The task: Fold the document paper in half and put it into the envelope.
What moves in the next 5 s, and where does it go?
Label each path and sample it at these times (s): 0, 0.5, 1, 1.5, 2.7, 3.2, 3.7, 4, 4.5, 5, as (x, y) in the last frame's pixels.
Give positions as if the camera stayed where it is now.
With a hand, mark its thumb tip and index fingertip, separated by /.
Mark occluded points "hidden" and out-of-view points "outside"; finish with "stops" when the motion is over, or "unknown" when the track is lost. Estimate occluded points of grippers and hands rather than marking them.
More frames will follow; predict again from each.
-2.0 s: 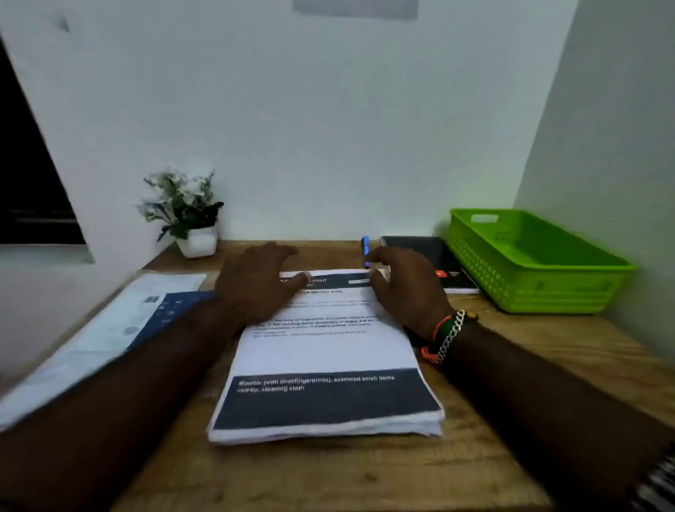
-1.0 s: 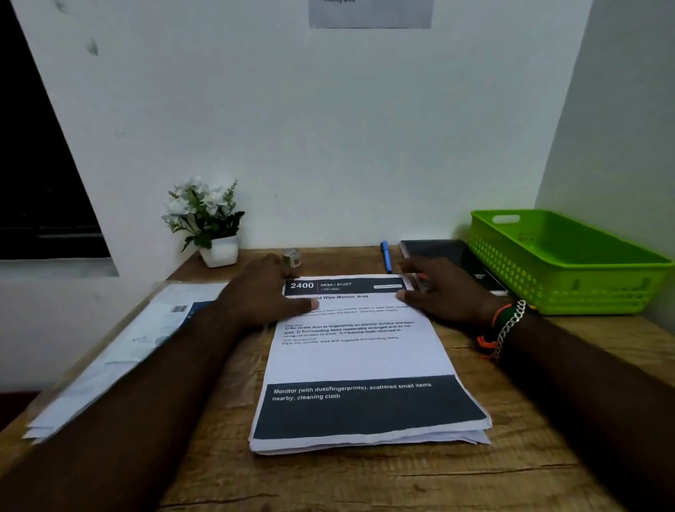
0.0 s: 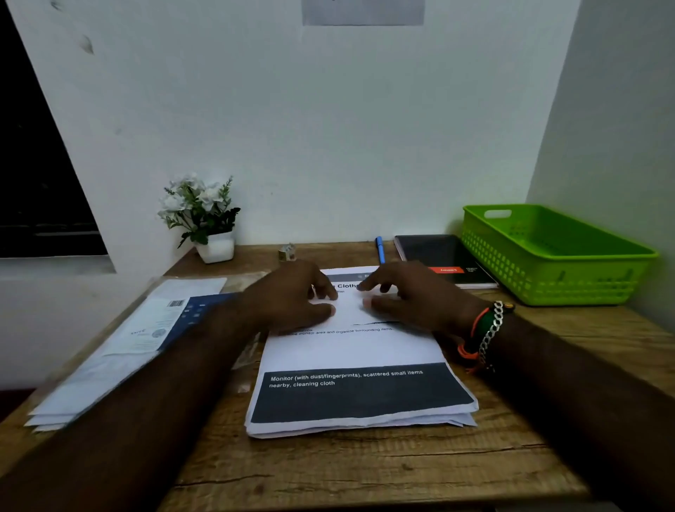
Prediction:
printed document sheet with dark bands: (356, 348) (353, 349) (355, 348) (355, 349) (356, 333) (357, 323) (355, 323) (355, 331) stops
left hand: (334, 307)/(336, 295) (297, 295)/(282, 304) (333, 300)/(309, 309) (349, 312)/(318, 308) (314, 278)/(301, 285) (311, 272)/(305, 278) (324, 303)/(325, 292) (347, 323)/(332, 305) (343, 314)/(329, 299) (343, 305)/(327, 319)
right hand: (366, 301)/(361, 290) (363, 304)/(357, 297) (387, 293)/(382, 295) (378, 293)/(381, 294) (383, 273)/(383, 276) (405, 267)/(409, 269) (397, 295)/(392, 288) (388, 315)/(382, 300) (385, 308)/(378, 297) (376, 304)/(366, 300)

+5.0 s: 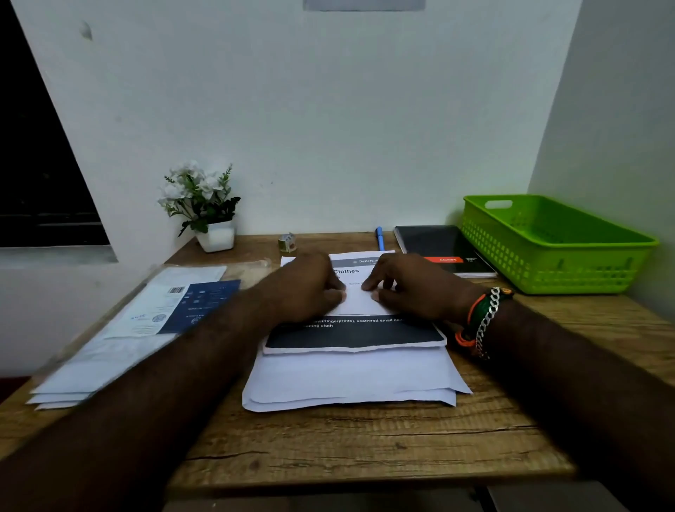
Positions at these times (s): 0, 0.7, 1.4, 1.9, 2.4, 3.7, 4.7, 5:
printed document sheet with dark bands: (355, 319) (354, 318) (355, 320) (344, 310) (349, 299) (349, 280) (345, 292) (347, 293)
left hand: (341, 292)/(325, 305) (339, 288)/(309, 304) (346, 299)/(319, 284) (342, 282)/(324, 274) (351, 250)/(345, 258) (306, 275)/(310, 267) (322, 281)/(319, 279) (336, 284)/(326, 285)
right hand: (374, 291)/(364, 288) (390, 284)/(376, 285) (375, 292)/(384, 286) (371, 284)/(377, 282) (369, 263)/(373, 270) (400, 267)/(395, 264) (365, 294)/(359, 283) (362, 293)/(358, 282)

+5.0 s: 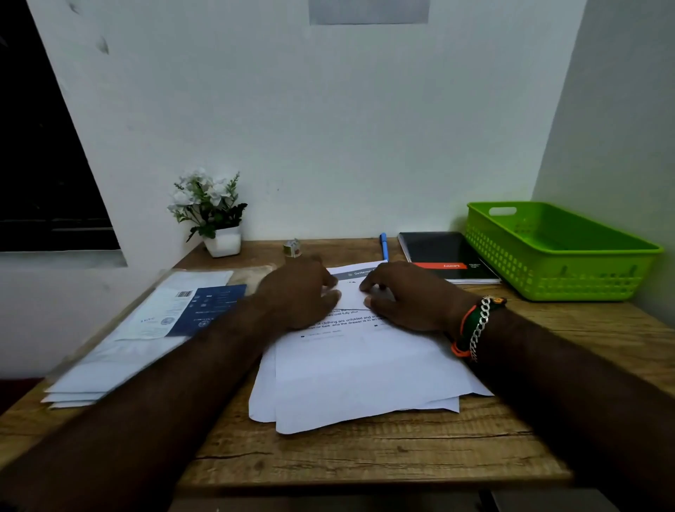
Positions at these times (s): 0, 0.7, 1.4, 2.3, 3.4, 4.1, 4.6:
printed document sheet with dark bands: (351, 299) (356, 298) (362, 290) (363, 277) (346, 303) (350, 308) (350, 308)
left hand: (340, 289)/(330, 290) (341, 293)/(334, 284) (354, 267)/(352, 257) (315, 254)/(313, 260) (244, 319)/(253, 310) (73, 411)/(107, 363) (79, 405)/(112, 356)
right hand: (366, 299)/(362, 288) (381, 291)/(387, 287) (387, 274)/(392, 274) (401, 255)/(402, 257) (393, 293)/(394, 298) (119, 408)/(109, 393) (131, 394)/(132, 383)

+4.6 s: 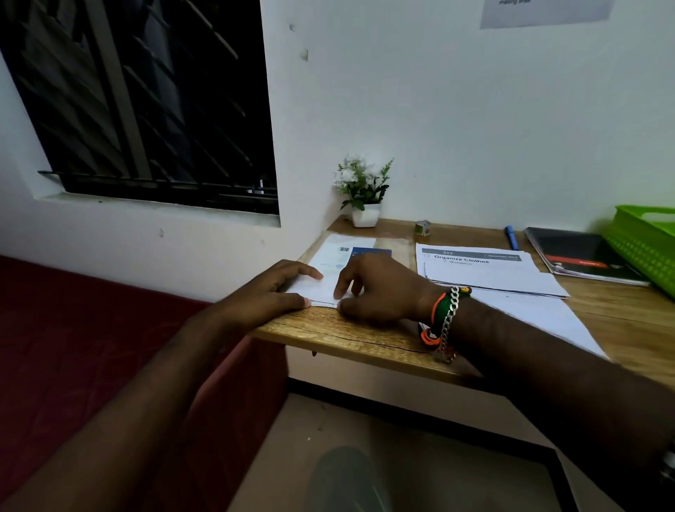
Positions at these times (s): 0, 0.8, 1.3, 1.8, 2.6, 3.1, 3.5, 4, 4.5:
printed document sheet with dark bands: (490, 278) (490, 278) (490, 278) (490, 278) (490, 278) (490, 278) (490, 278) (496, 281) (556, 236)
white envelope: (327, 270) (328, 265) (314, 256) (401, 183) (464, 244) (467, 256) (458, 252) (433, 241) (420, 235)
left hand: (308, 301)/(322, 277) (312, 285)/(319, 276) (320, 277)/(305, 244) (436, 223)/(395, 128) (466, 275)/(486, 207) (477, 290)/(498, 223) (472, 281)/(486, 223) (443, 270)/(457, 214) (434, 261)/(440, 205)
right hand: (338, 302)/(335, 296) (334, 288)/(333, 290) (330, 241)/(332, 247) (480, 133)/(490, 122) (535, 242)/(518, 238) (520, 258)/(518, 247) (515, 258)/(518, 250) (528, 291)/(525, 264) (601, 228)/(602, 222)

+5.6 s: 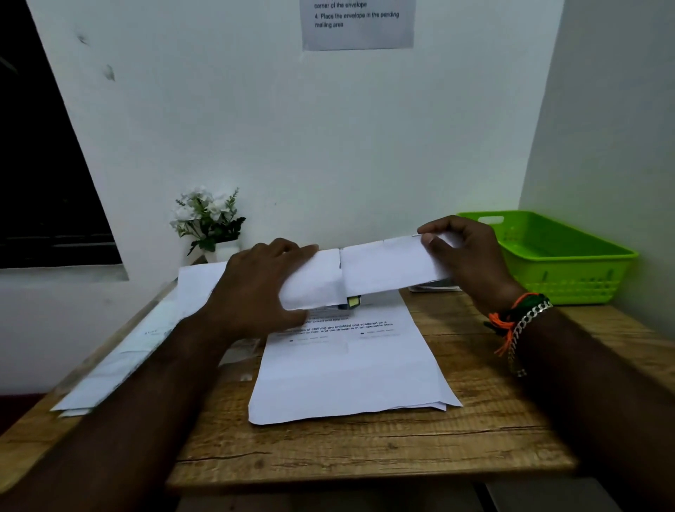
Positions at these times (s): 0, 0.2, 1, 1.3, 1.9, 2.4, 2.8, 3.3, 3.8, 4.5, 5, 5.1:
printed document sheet with dark bands: (395, 264) (390, 265) (372, 263) (377, 259) (373, 263) hidden hidden hidden hidden hidden hidden hidden
white envelope: (287, 283) (286, 284) (267, 285) (265, 286) (280, 283) (283, 284) (283, 288) (278, 283) (283, 284) (309, 265) (367, 164) (377, 168)
left hand: (306, 314)/(313, 247) (310, 314)/(317, 247) (321, 306)/(325, 240) (320, 309)/(320, 232) (332, 306)/(326, 236) (343, 304)/(335, 235) (353, 312)/(346, 229) (345, 304)/(340, 222) (349, 302)/(343, 266) (372, 287)/(358, 251) (411, 190)/(394, 185) (380, 191)/(379, 194)
right hand: (427, 238)/(422, 233) (423, 239)/(419, 235) (406, 249)/(407, 234) (411, 243)/(411, 228) (389, 255)/(390, 253) (358, 258)/(365, 263) (365, 271)/(378, 249) (370, 261)/(375, 259) (368, 260)/(366, 264) (377, 251)/(386, 253) (394, 223)/(399, 218) (365, 245)/(377, 218)

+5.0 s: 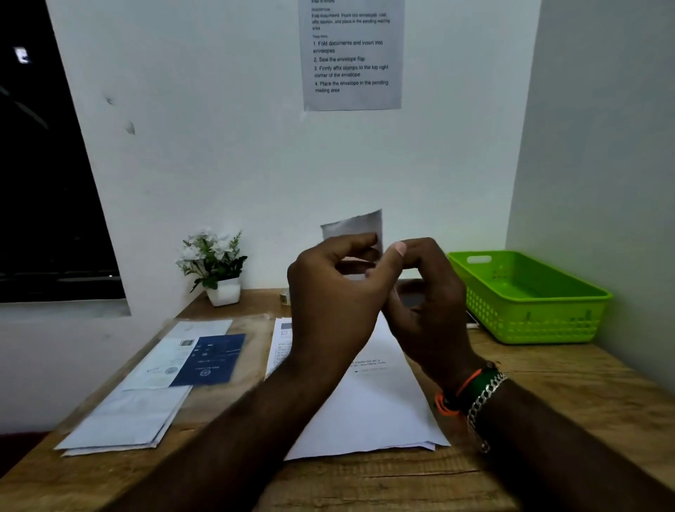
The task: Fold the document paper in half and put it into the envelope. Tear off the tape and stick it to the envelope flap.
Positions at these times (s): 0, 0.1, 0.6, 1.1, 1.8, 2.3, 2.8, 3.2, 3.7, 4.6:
white envelope: (353, 232) (361, 236) (334, 304) (302, 335) (305, 351) (311, 345) stops
small tape roll: hidden hidden hidden (287, 298) (287, 298) (290, 295) (313, 310) (341, 329) (339, 331) hidden
small torn piece of tape: hidden hidden hidden hidden hidden hidden hidden hidden (351, 328) (379, 314)
left hand: (395, 244)/(381, 238) (368, 243)/(368, 246) (254, 291)/(262, 290) (232, 319)/(231, 320) (243, 355)/(246, 357) (296, 297)/(281, 284) (303, 300)/(301, 293) (351, 347)/(349, 319) (351, 348)/(339, 312) (290, 285)/(301, 278)
right hand: (382, 271)/(387, 267) (356, 291)/(367, 266) (406, 297)/(407, 294) (371, 326)/(379, 313) (378, 340)/(375, 337) (385, 323)/(378, 325) (383, 317)/(377, 320) (358, 311)/(356, 319) (357, 323)/(359, 322) (384, 309)/(382, 309)

